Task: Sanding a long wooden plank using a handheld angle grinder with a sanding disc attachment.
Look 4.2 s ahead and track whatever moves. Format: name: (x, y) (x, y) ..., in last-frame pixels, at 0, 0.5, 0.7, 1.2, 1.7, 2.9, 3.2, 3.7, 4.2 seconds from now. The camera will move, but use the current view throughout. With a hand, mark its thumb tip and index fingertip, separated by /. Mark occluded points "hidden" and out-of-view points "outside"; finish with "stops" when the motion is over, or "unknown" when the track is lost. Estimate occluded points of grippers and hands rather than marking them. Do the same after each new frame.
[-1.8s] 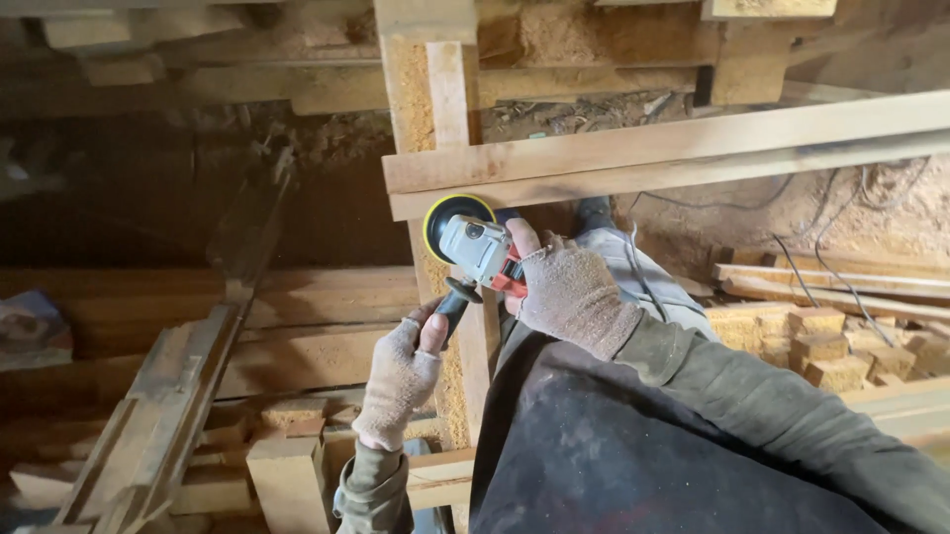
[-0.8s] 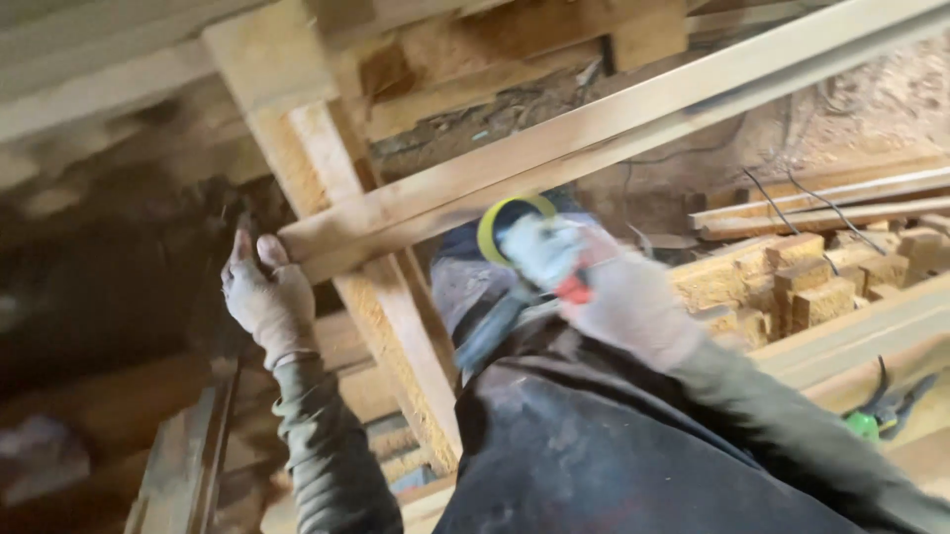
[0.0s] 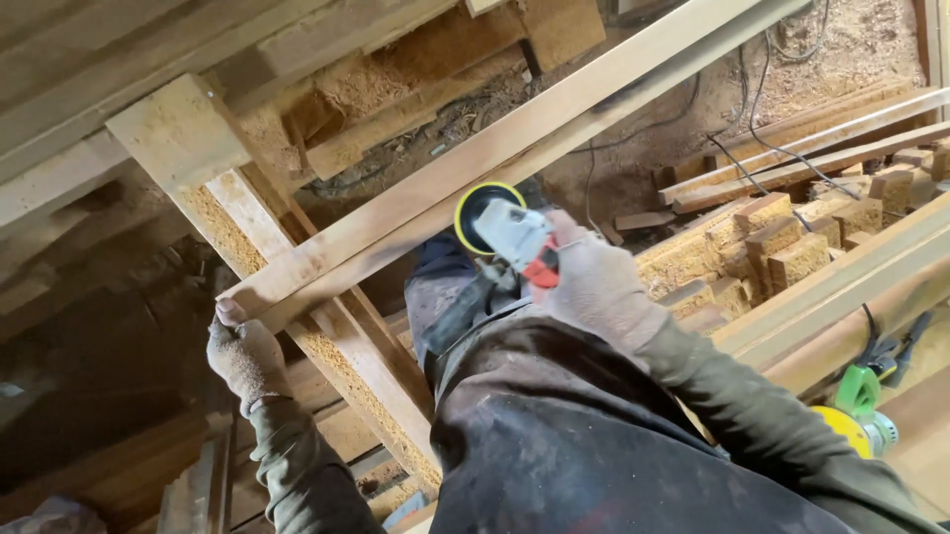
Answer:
angle grinder with yellow sanding disc: (511, 234) (573, 195) (538, 214) (574, 191) (610, 175) (699, 142) (663, 141) (661, 147) (674, 123)
left hand: (220, 299)/(222, 295) (221, 298)/(227, 296) (220, 296)/(230, 297) (223, 294)/(232, 295) (226, 302)/(244, 298) (381, 174)/(371, 196) (382, 175)/(383, 195) (379, 176)/(362, 194) (376, 181)/(367, 204)
right hand: (535, 274)/(548, 221) (579, 254)/(605, 203) (561, 258)/(576, 213) (586, 249)/(607, 210) (617, 225)/(649, 185) (722, 183)/(738, 152) (688, 190)/(699, 140) (684, 190)/(701, 134) (692, 176)/(713, 125)

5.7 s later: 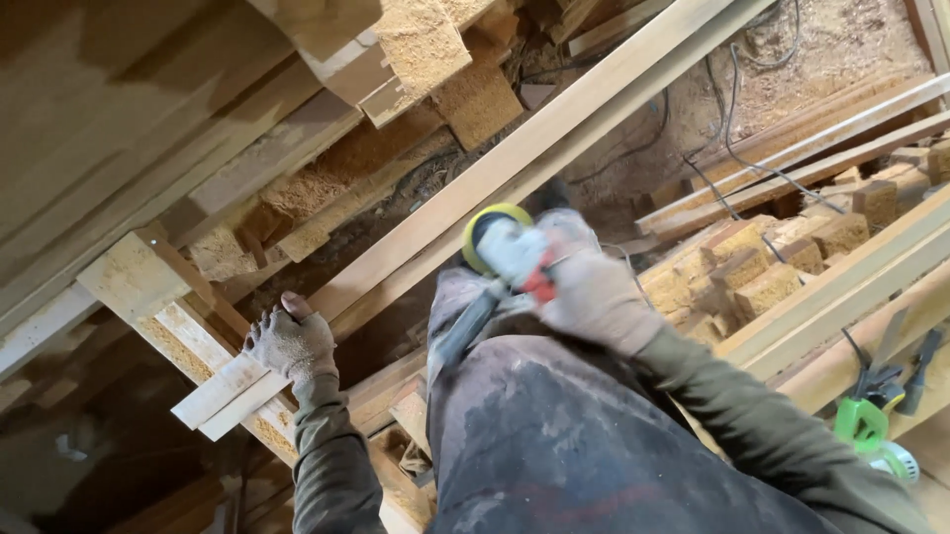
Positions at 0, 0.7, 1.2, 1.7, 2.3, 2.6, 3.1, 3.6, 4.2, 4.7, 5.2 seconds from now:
angle grinder with yellow sanding disc: (511, 252) (536, 237) (683, 120) (691, 131) (620, 160) (687, 110) (810, 16) outside (732, 75) (768, 44) outside
left hand: (289, 294)/(293, 310) (289, 296)/(300, 320) (310, 287)/(297, 293) (401, 215)/(355, 218) (393, 225)/(355, 230) (399, 222)/(358, 230) (448, 197)/(402, 212) (512, 128)/(462, 146) (501, 135)/(453, 152) (505, 132)/(459, 149) (542, 111)/(489, 132)
right hand: (552, 274)/(556, 244) (565, 278)/(575, 237) (690, 170)/(725, 128) (721, 173)/(725, 122) (658, 200)/(653, 143) (722, 156)/(725, 93) (823, 72)/(852, 12) outside (773, 114)/(767, 47) (805, 91)/(809, 19) outside

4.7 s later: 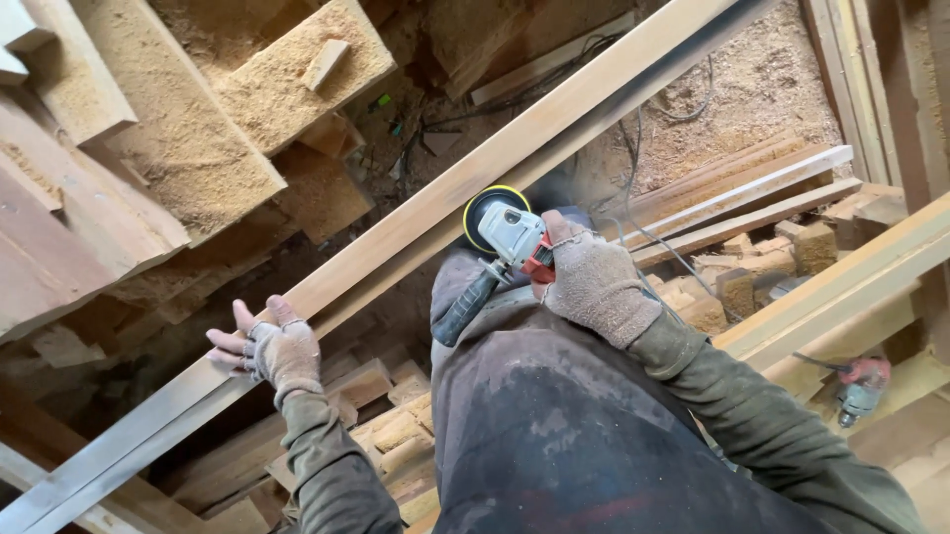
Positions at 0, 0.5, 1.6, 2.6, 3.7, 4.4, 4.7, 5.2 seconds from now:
angle grinder with yellow sanding disc: (512, 234) (643, 149) (685, 115) (775, 53) (832, 17) (852, 46) (750, 90) outside
left hand: (272, 298)/(236, 305) (299, 286)/(251, 301) (344, 198)/(345, 212) (339, 209)/(359, 231) (450, 175)/(414, 177) (604, 48)/(551, 95) (577, 69)/(529, 115) (570, 77)/(527, 119)
right hand: (542, 283)/(549, 214) (651, 201)/(682, 147) (688, 172)/(719, 122) (776, 111)/(823, 55) (835, 75)/(871, 10) (863, 99)/(895, 40) (785, 138)/(797, 56) (885, 52)/outside

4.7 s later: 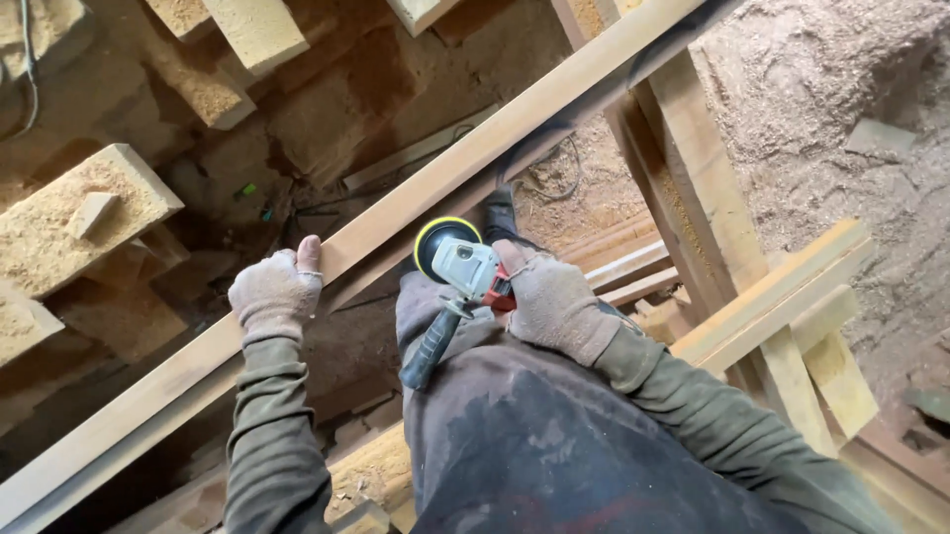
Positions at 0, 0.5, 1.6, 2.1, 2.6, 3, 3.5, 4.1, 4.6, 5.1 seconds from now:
angle grinder with yellow sanding disc: (465, 266) (561, 186) (535, 207) (536, 203) (519, 210) (561, 173) (615, 136) (609, 152) (619, 142) (569, 173)
right hand: (502, 307)/(500, 239) (569, 240)/(589, 188) (556, 253)/(562, 204) (555, 250)/(568, 199) (548, 256)/(552, 202) (577, 224)/(593, 164) (623, 192)/(654, 134) (621, 200)/(642, 144) (628, 195)/(655, 139) (592, 215)/(601, 162)

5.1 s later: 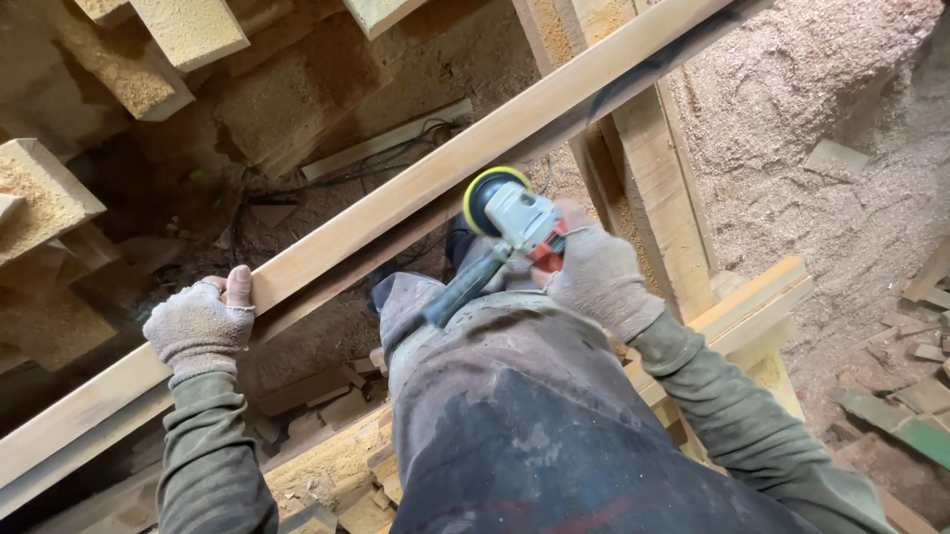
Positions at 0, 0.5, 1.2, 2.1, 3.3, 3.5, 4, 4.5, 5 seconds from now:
angle grinder with yellow sanding disc: (520, 217) (525, 216) (530, 217) (437, 285) (481, 251) (450, 265) (507, 226) (472, 245) (422, 294)
right hand: (539, 263)/(553, 208) (536, 266)/(558, 223) (543, 267)/(564, 214) (466, 324)/(470, 270) (500, 296)/(512, 247) (478, 305)/(483, 255) (514, 281)/(536, 221) (482, 297)/(503, 248) (438, 338)/(451, 276)

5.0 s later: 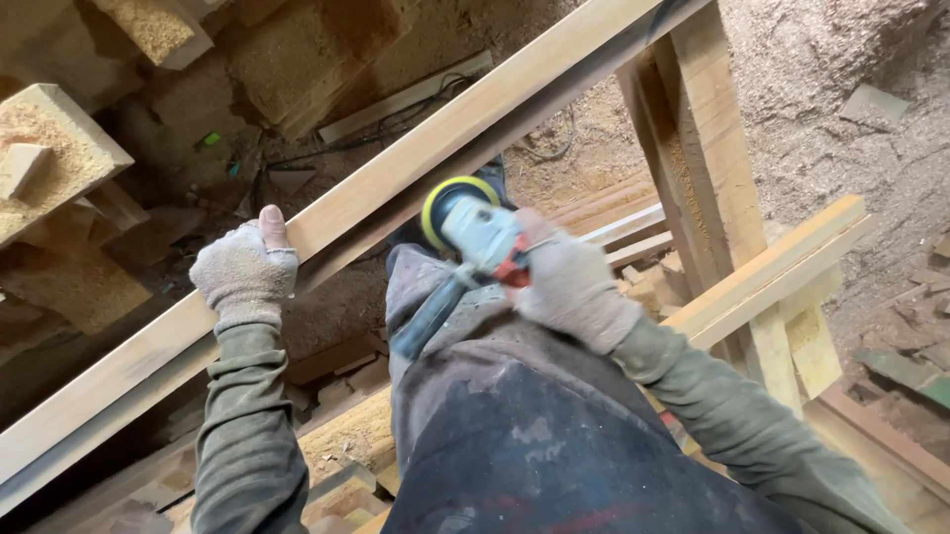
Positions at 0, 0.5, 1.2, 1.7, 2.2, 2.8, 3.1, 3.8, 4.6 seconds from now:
angle grinder with yellow sanding disc: (481, 233) (457, 228) (549, 155) (656, 176) (512, 220) (632, 134) (540, 198) (551, 184) (583, 170)
left hand: (276, 209)/(265, 247) (268, 208)/(264, 245) (265, 211)/(259, 246) (447, 94)/(404, 131) (342, 179)/(314, 214) (317, 197)/(294, 225) stops
right hand: (498, 279)/(512, 212) (486, 282)/(494, 208) (552, 215)/(589, 161) (638, 230)/(694, 191) (535, 272)/(549, 202) (626, 195)/(664, 143) (567, 240)/(577, 178) (569, 237)/(589, 181) (590, 226)/(616, 171)

